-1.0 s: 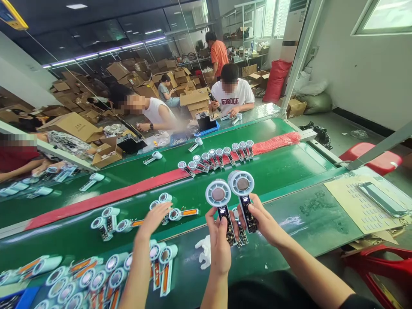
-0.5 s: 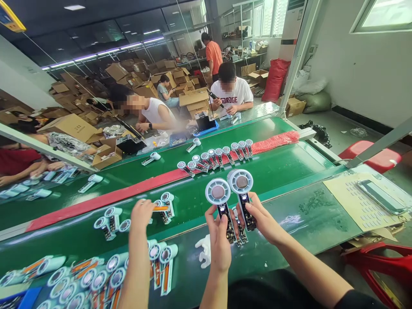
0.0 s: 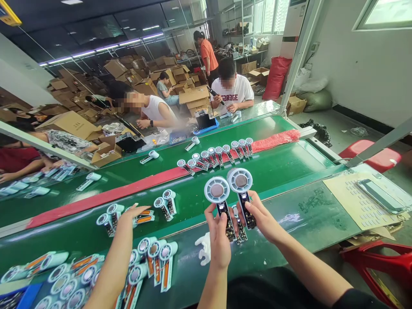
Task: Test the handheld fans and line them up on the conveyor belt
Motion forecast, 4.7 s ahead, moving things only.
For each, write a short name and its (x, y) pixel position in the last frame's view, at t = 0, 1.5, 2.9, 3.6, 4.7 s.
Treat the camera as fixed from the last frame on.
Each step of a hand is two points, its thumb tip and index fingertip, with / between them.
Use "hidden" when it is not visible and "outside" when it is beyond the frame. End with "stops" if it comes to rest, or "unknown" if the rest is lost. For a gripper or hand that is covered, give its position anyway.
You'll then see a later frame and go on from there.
light blue handheld fan: (220, 204) (221, 204) (249, 161) (255, 139) (256, 143)
light blue handheld fan: (243, 195) (246, 193) (260, 159) (261, 139) (261, 141)
left hand: (223, 212)/(218, 207) (225, 217)/(218, 203) (250, 164)/(248, 162) (256, 138)/(254, 139) (192, 207)/(191, 208)
right hand: (245, 200)/(241, 198) (248, 208)/(240, 197) (260, 163)/(261, 160) (263, 141)/(262, 140) (246, 221)/(245, 224)

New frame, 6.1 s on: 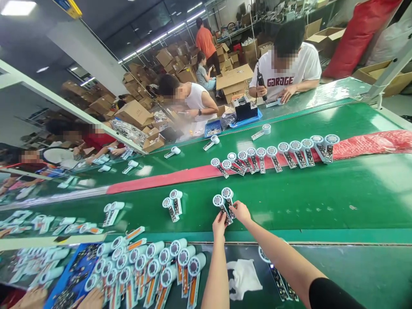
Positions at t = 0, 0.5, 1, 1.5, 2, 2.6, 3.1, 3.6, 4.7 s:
light blue handheld fan: (273, 269) (273, 269) (273, 269) (273, 269) (273, 269) (273, 269) (273, 269) (275, 258) (290, 298)
light blue handheld fan: (289, 286) (289, 286) (289, 286) (289, 286) (289, 286) (289, 286) (289, 286) (294, 263) outside
light blue handheld fan: (221, 207) (224, 206) (226, 206) (227, 207) (263, 210) (335, 256) (330, 266) stops
light blue handheld fan: (229, 200) (231, 199) (233, 199) (234, 199) (274, 202) (351, 254) (348, 259) stops
left hand: (226, 211)/(224, 210) (228, 211)/(226, 210) (228, 208)/(229, 210) (230, 209)/(230, 209) (270, 216)/(265, 214) (343, 266)/(334, 263) (307, 289)/(296, 275) (289, 271)/(280, 264) outside/(293, 307)
right hand: (231, 206)/(233, 207) (233, 206)/(234, 207) (235, 202)/(236, 206) (235, 202)/(236, 204) (275, 208)/(274, 207) (355, 263)/(346, 260) (335, 276)/(331, 274) (292, 265)/(289, 263) outside/(313, 305)

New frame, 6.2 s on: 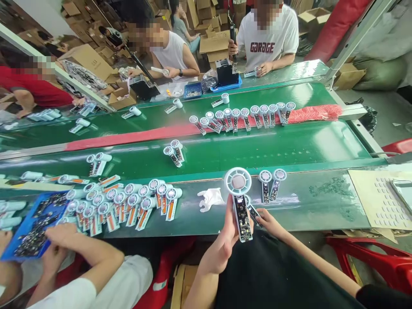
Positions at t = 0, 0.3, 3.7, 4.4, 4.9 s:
light blue handheld fan: (241, 200) (269, 181) (248, 202) stops
light blue handheld fan: (254, 213) (265, 213) (293, 201) (293, 201) (288, 201)
light blue handheld fan: (171, 155) (171, 155) (171, 155) (171, 155) (190, 148)
light blue handheld fan: (177, 149) (177, 149) (177, 149) (177, 149) (196, 142)
left hand: (223, 242)/(233, 195) (284, 228)/(260, 182) (290, 239)/(309, 232) (212, 168)/(213, 174) (204, 153)/(197, 153)
right hand: (256, 216)/(254, 212) (273, 203)/(264, 190) outside (319, 195)/(310, 195) (294, 185)/(289, 187)

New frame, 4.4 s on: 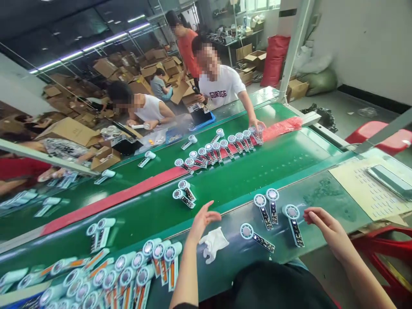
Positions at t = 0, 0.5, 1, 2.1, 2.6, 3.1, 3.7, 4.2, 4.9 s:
light blue handheld fan: (183, 197) (182, 195) (212, 204) (231, 212) stops
light blue handheld fan: (186, 189) (187, 188) (219, 199) (240, 206) stops
left hand: (207, 212)/(210, 217) (198, 194)/(190, 196) (222, 215)/(220, 212) (233, 219)/(231, 218) (232, 216)/(230, 214) stops
right hand: (310, 214)/(305, 213) (287, 208)/(285, 209) (262, 217)/(261, 221) (240, 216)/(242, 210) (240, 211)/(242, 211) (240, 211)/(242, 211) (240, 210)/(242, 211) (240, 211)/(242, 211) (239, 215)/(242, 211)

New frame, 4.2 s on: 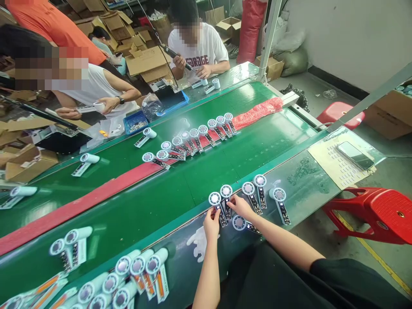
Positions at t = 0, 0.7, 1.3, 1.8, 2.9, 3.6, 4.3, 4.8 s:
left hand: (219, 209)/(216, 208) (221, 211)/(216, 208) (221, 213)/(217, 208) (221, 212)/(217, 208) (220, 213)/(217, 209) (220, 213)/(217, 209) (255, 201)/(242, 185) (257, 201)/(245, 184)
right hand: (228, 203)/(230, 203) (227, 208)/(230, 203) (228, 208)/(230, 203) (227, 208)/(230, 203) (228, 208)/(229, 204) (228, 207)/(229, 203) (268, 193)/(272, 181) (265, 194)/(269, 179)

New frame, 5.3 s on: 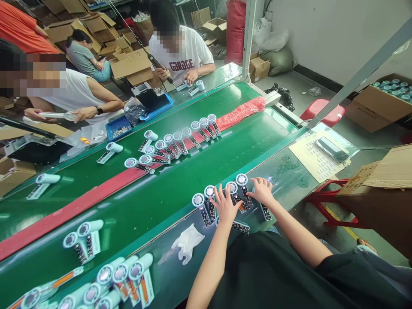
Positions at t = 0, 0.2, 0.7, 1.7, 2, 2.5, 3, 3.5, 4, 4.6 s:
light blue handheld fan: (238, 226) (238, 226) (238, 226) (238, 226) (238, 226) (238, 226) (238, 226) (238, 226) (235, 221) (222, 208)
light blue handheld fan: (244, 187) (244, 187) (244, 187) (244, 187) (244, 187) (243, 186) (243, 189) (240, 190) (238, 194) (238, 194)
left hand: (240, 200)/(228, 186) (239, 199)/(228, 185) (240, 200)/(228, 185) (234, 201)/(228, 192) (234, 205)/(235, 204) (234, 204)/(232, 197) (237, 205)/(233, 198) (234, 204)/(232, 200) (202, 227)/(205, 226) (223, 224)/(219, 210)
right hand: (249, 192)/(251, 180) (248, 192)/(250, 181) (248, 192)/(250, 181) (248, 204)/(247, 200) (250, 212)/(247, 205) (246, 215)/(242, 207) (246, 215)/(243, 207) (246, 216)/(244, 205) (243, 232)/(241, 223) (220, 232)/(227, 223)

